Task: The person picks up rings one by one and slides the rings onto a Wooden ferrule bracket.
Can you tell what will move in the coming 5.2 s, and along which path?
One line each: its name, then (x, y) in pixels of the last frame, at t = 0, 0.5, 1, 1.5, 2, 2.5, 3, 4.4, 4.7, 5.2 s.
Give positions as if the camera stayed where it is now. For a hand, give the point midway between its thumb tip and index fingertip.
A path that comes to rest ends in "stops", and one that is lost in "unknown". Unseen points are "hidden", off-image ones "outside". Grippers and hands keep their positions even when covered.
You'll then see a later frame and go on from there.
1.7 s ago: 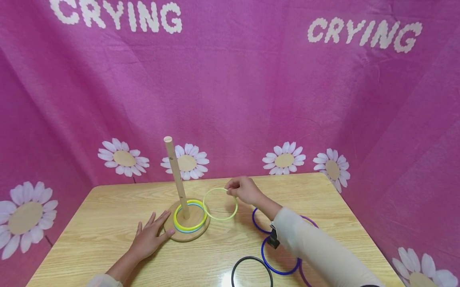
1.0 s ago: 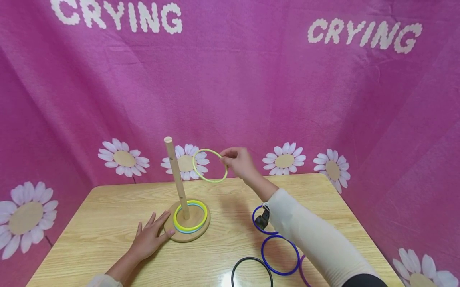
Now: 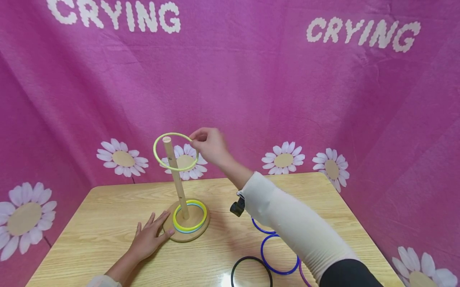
light green plastic ring: (176, 151) (180, 174) (185, 193) (187, 208) (189, 214) stops
right hand: (196, 142) (198, 162) (202, 181) (205, 195) (208, 200) (208, 201) (210, 201) (234, 237) (240, 243) (244, 252)

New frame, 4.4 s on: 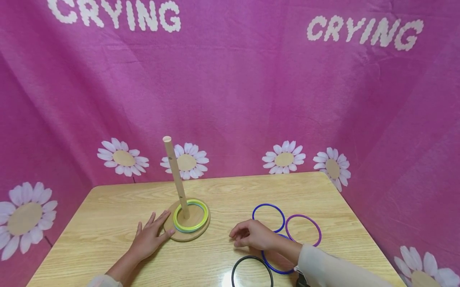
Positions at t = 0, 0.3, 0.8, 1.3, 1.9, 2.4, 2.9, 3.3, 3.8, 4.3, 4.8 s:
black plastic ring: (252, 275) (252, 275) (252, 275) (252, 274) (246, 272) (237, 261) (224, 222) (212, 192) (195, 155) (178, 146) (179, 166)
right hand: (235, 237) (241, 243) (244, 252) (244, 252) (244, 249) (239, 237) (230, 204) (223, 176) (211, 143) (197, 135) (196, 153)

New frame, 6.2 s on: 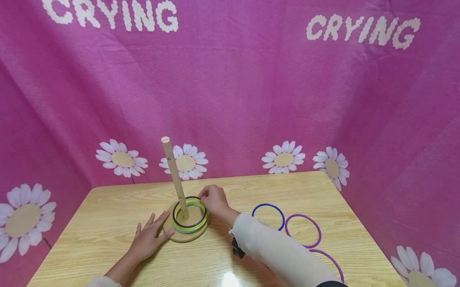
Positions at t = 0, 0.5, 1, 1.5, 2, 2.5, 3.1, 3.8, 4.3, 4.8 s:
right hand: (205, 197) (207, 200) (206, 199) (216, 198) (229, 196) (246, 197) (266, 196) (269, 202) stops

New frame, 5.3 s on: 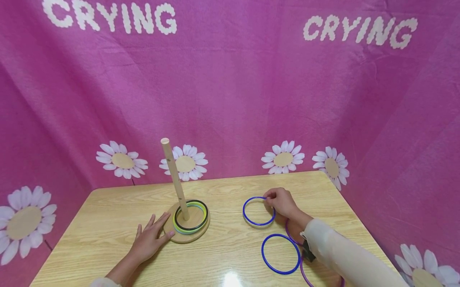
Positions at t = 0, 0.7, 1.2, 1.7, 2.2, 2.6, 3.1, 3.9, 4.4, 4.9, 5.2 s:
blue plastic ring: (259, 210) (241, 195) (226, 177) (208, 153) (191, 138) (178, 145) (177, 161) (185, 189) (190, 205) (190, 213) (190, 214)
right hand: (266, 197) (252, 184) (240, 167) (225, 145) (209, 131) (199, 135) (198, 151) (203, 177) (206, 192) (207, 199) (207, 200)

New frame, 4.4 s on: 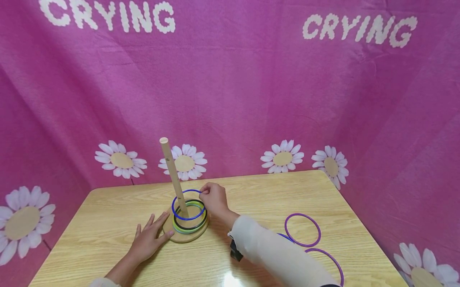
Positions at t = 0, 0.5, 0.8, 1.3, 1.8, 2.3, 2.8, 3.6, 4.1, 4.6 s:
blue plastic ring: (189, 205) (190, 213) stops
blue plastic ring: (281, 251) (281, 251) (281, 251) (281, 251) (281, 251) (281, 251) (281, 251) (281, 251) (275, 252) (265, 250)
right hand: (205, 192) (207, 199) (206, 200) (206, 199) (213, 195) (228, 197) (249, 211) (266, 231) stops

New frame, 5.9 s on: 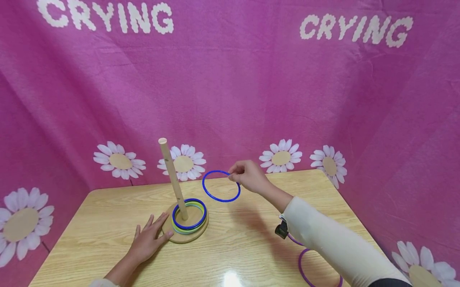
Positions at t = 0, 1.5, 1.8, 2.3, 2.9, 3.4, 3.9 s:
blue plastic ring: (221, 186) (174, 155) (178, 168) (181, 189) (187, 207) (188, 212) (188, 212)
right hand: (232, 175) (194, 144) (196, 156) (198, 177) (204, 193) (205, 198) (206, 197)

